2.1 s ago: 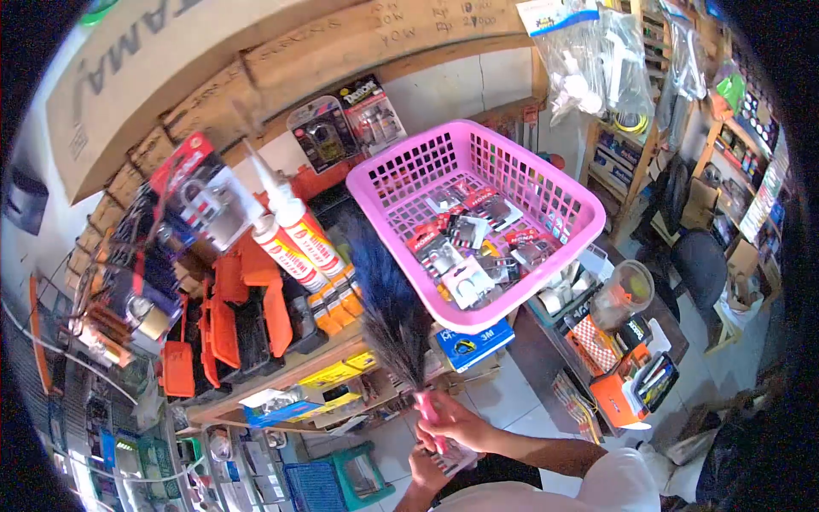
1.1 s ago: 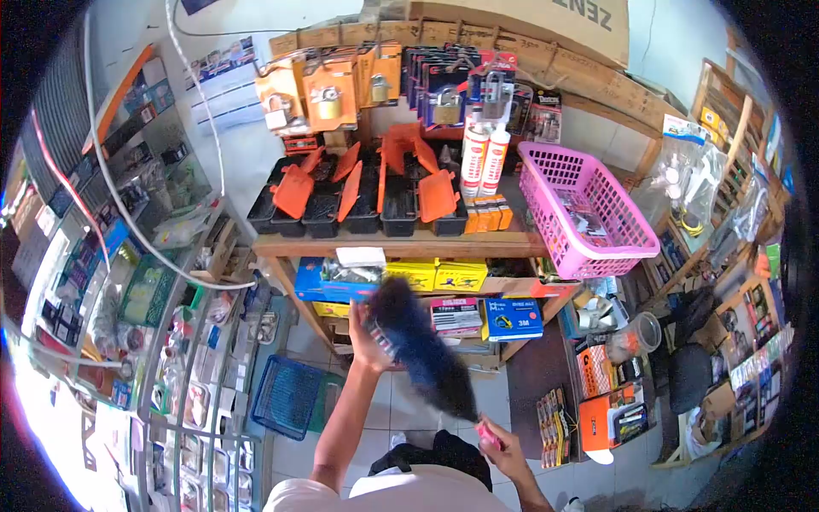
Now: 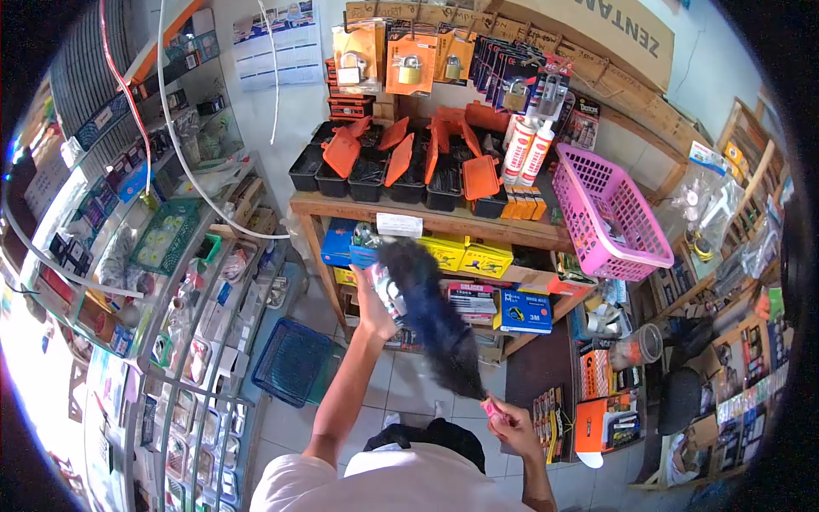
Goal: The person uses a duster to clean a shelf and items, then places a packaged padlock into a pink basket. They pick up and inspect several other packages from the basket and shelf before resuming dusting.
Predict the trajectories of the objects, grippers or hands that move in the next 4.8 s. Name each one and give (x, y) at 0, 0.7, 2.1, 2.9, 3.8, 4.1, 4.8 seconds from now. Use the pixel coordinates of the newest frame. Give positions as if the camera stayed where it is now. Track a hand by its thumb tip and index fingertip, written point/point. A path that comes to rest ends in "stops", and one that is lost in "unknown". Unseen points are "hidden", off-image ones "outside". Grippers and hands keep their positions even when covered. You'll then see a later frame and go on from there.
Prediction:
feather duster with pink handle: (438, 326) (449, 316) (426, 283) (394, 296) (561, 257) (561, 222) (558, 212)
HONA padlock pack with red header: (388, 292) (385, 272) (370, 254) hidden (406, 271) (439, 287) (468, 289)
left hand: (353, 265)/(400, 253) (343, 246)/(395, 232) (361, 251)/(373, 250) (339, 252)/(364, 235) (381, 267)/(402, 259) (418, 276)/(445, 270) (445, 277)/(474, 280)
right hand: (492, 418)/(490, 396) (490, 413)/(490, 393) (480, 368)/(471, 348) (448, 379)/(451, 356) (557, 338)/(559, 321) (573, 274)/(562, 267) (520, 356)/(505, 357)

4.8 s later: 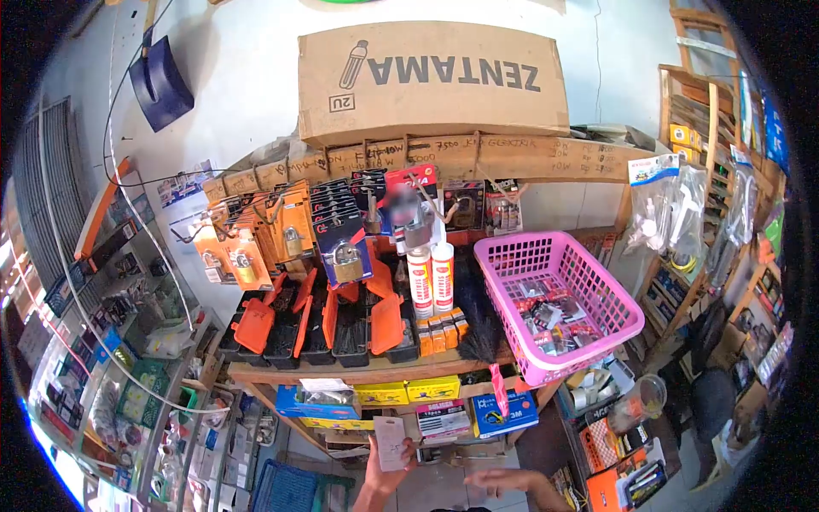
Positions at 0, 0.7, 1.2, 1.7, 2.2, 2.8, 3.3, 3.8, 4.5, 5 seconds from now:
HONA padlock pack with red header: (390, 443) (466, 283) (452, 255) (440, 265) (418, 216) (419, 208) stops
HONA padlock pack with red header: hidden hidden hidden hidden hidden hidden hidden (563, 298) (578, 270) (523, 340)
left hand: (366, 435)/(400, 430) (483, 353)/(432, 261) (478, 331)/(436, 253) (459, 324)/(427, 247) (458, 306)/(420, 240) (456, 334)/(438, 274) (536, 407)/(544, 357) (542, 398)/(547, 357) (560, 323)/(545, 296) (507, 327)/(532, 322)
right hand: (478, 481)/(467, 482) (463, 322)/(459, 290) (467, 285)/(456, 263) (466, 277)/(452, 263) (431, 234)/(425, 229) (446, 223)/(445, 226) (565, 299)/(570, 298) (579, 317)/(568, 301) (590, 290)/(584, 264) (545, 366)/(545, 332)

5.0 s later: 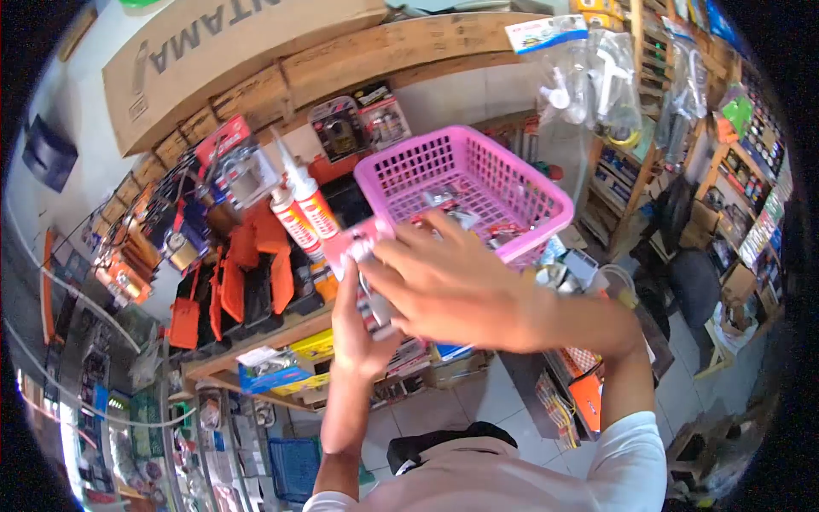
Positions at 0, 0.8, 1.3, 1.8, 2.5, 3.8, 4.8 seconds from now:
feather duster with pink handle: (372, 255) (369, 255) (360, 295) (290, 425) (289, 406) (288, 415) (278, 394)
HONA padlock pack with red header: (365, 275) (340, 407) (299, 419) (245, 377) (221, 395) (218, 375) (212, 391)
left hand: (348, 263)/(385, 248) (318, 402)/(342, 387) (271, 410)/(298, 395) (228, 390)/(242, 375) (203, 378)/(217, 363) (210, 385)/(224, 358) (195, 378)/(205, 366)
right hand: (400, 303)/(377, 263) (416, 302)/(399, 314) (392, 381)/(387, 376) (365, 486)/(366, 465) (362, 479)/(368, 456) (354, 471)/(356, 451) (348, 462)/(349, 440)

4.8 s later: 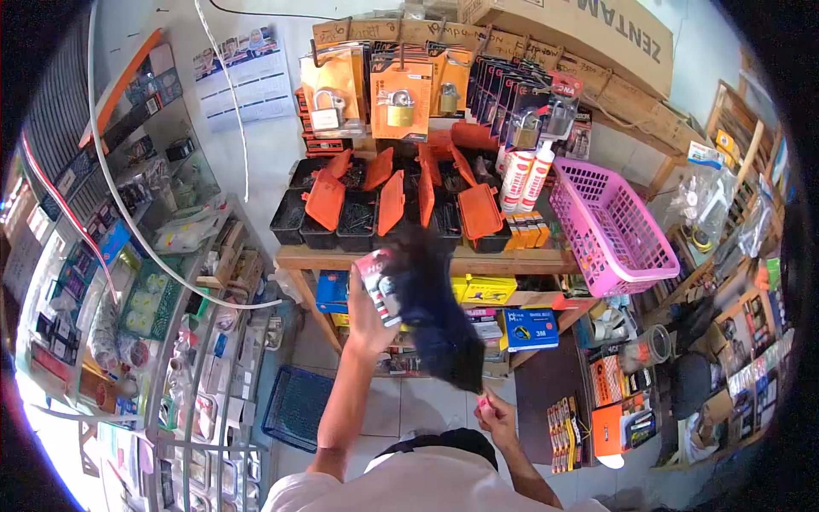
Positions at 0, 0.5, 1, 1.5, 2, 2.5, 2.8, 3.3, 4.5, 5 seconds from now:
feather duster with pink handle: (438, 317) (401, 351) (409, 334) (432, 321) (392, 350) (403, 334) (416, 318) (401, 317) (546, 233) (546, 233)
HONA padlock pack with red header: (381, 287) (366, 269) (351, 277) (382, 328) (333, 276) (377, 248) (394, 249) (382, 246) (518, 280) (613, 206)
left hand: (360, 263)/(392, 253) (335, 262)/(371, 250) (353, 273)/(385, 261) (368, 314)/(391, 313) (313, 285)/(339, 266) (327, 249)/(375, 224) (350, 247)/(394, 227) (363, 256)/(378, 239) (489, 267)/(510, 255) (627, 215)/(592, 175)
right hand: (478, 408)/(477, 386) (471, 425)/(467, 409) (471, 416)/(471, 394) (479, 409)/(473, 394) (468, 419)/(467, 399) (473, 409)/(475, 387) (475, 404)/(476, 383) (479, 391)/(476, 369) (574, 355)/(563, 339) (638, 282)/(629, 220)

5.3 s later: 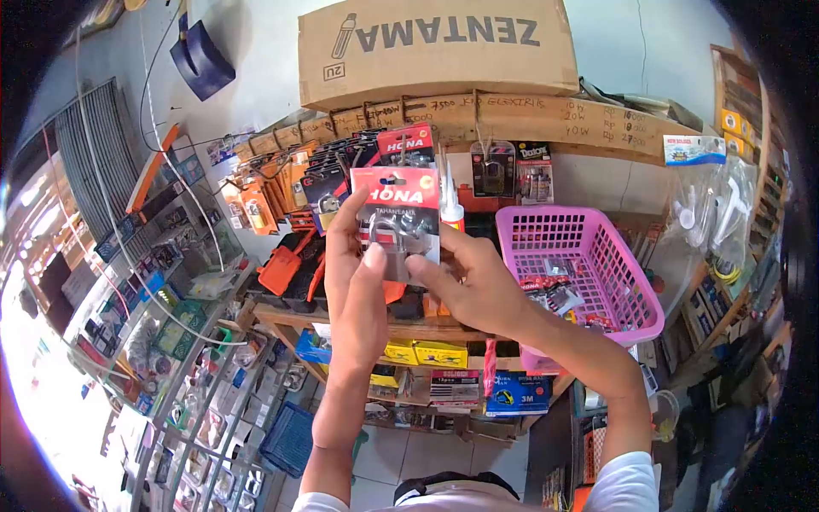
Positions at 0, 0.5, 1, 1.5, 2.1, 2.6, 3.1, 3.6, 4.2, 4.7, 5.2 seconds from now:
HONA padlock pack with red header: (397, 224) (397, 213) (404, 190) (409, 165) (405, 170) stops
HONA padlock pack with red header: hidden hidden hidden hidden (564, 297) (566, 326) (582, 303) (609, 288) (608, 296) (599, 313) (599, 313)
left hand: (376, 243)/(365, 190) (381, 240)/(370, 183) (428, 232)/(392, 180) (500, 294)/(490, 263) (535, 363)/(540, 336) (541, 368)/(534, 342) (538, 372)/(536, 343) (539, 360)/(534, 331) (539, 357)/(538, 321) (533, 363)/(538, 320) (531, 364)/(540, 319)
right hand: (409, 267)/(410, 250) (415, 237)/(406, 237) (417, 204)/(410, 205) (426, 191)/(431, 193) (566, 306)/(569, 290) (575, 341)/(580, 328) (596, 308)/(593, 292) (615, 289)/(616, 276) (610, 282)/(608, 279) (588, 297)/(593, 291) (551, 298)/(573, 298)

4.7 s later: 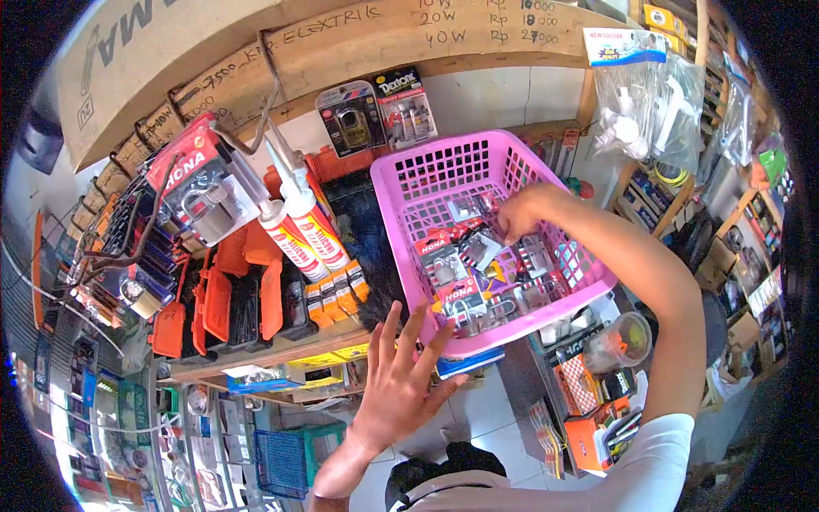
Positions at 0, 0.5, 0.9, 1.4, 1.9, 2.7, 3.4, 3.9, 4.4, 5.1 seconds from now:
HONA padlock pack with red header: (480, 246) (478, 249) (473, 243) (504, 250) (400, 418) (369, 419) (378, 417) (379, 420) (379, 410) (379, 404)
HONA padlock pack with red header: (463, 305) (463, 305) (463, 305) (463, 305) (463, 305) (463, 305) (459, 267) (482, 211) (473, 214) (473, 214)
HONA padlock pack with red header: (502, 306) (502, 306) (502, 306) (502, 306) (502, 306) (502, 306) (502, 306) (502, 306) (502, 306) (474, 283)
left hand: (461, 377)/(451, 326) (459, 376)/(452, 324) (457, 377)/(449, 328) (466, 393)/(427, 323) (361, 409)/(393, 386) (339, 414)/(360, 396) (349, 411)/(369, 394) (351, 413)/(370, 399) (354, 403)/(370, 391) (353, 395)/(366, 381)
right hand: (512, 245)/(517, 233) (465, 260)/(493, 246) (471, 265)/(492, 257) (514, 298)/(491, 255) (461, 305)/(459, 293) (474, 188)/(472, 192) (474, 251)/(476, 250) (493, 192)/(498, 195) (499, 202)/(493, 197) (496, 287)/(490, 273)

